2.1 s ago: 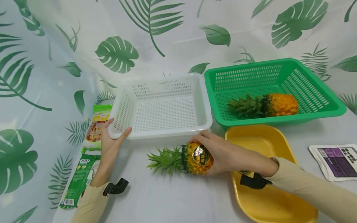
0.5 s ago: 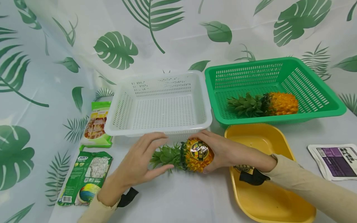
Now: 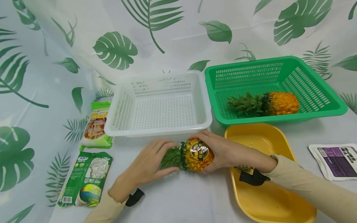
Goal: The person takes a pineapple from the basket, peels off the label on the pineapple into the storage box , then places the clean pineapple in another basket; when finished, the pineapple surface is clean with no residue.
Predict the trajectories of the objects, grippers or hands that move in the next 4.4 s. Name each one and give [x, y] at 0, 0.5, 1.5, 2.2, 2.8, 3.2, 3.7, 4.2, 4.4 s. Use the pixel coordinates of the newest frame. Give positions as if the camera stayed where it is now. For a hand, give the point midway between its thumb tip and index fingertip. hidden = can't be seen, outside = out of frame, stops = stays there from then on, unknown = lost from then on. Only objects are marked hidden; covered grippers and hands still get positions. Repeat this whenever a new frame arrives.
round black and gold label: [199, 151] [199, 151] [198, 146] [197, 146] [198, 148] [201, 150] [223, 146] [258, 148] [260, 154]
right hand: [201, 154] [203, 153] [200, 148] [199, 149] [199, 148] [204, 151] [234, 146] [261, 147] [263, 151]

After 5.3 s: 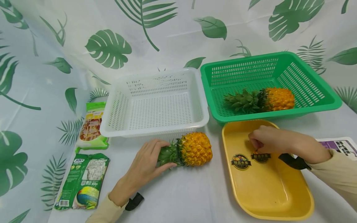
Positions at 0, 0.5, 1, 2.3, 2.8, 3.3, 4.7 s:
pineapple: [186, 151] [186, 151] [186, 151] [185, 152] [184, 155] [183, 156] [204, 161]
left hand: [179, 155] [179, 155] [179, 156] [178, 155] [178, 157] [178, 158] [164, 148]
right hand: [262, 149] [260, 149] [260, 144] [204, 154] [197, 156] [195, 156] [216, 160]

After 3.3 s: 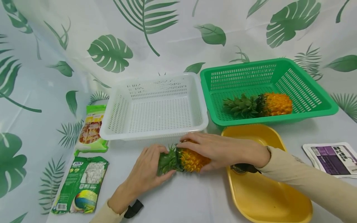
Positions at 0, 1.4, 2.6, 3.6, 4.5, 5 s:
pineapple: [182, 159] [203, 164] [276, 67] [262, 76] [260, 77] [261, 81]
left hand: [178, 161] [164, 151] [228, 131] [230, 114] stops
right hand: [194, 159] [215, 163] [292, 69] [273, 78] [271, 79] [272, 83]

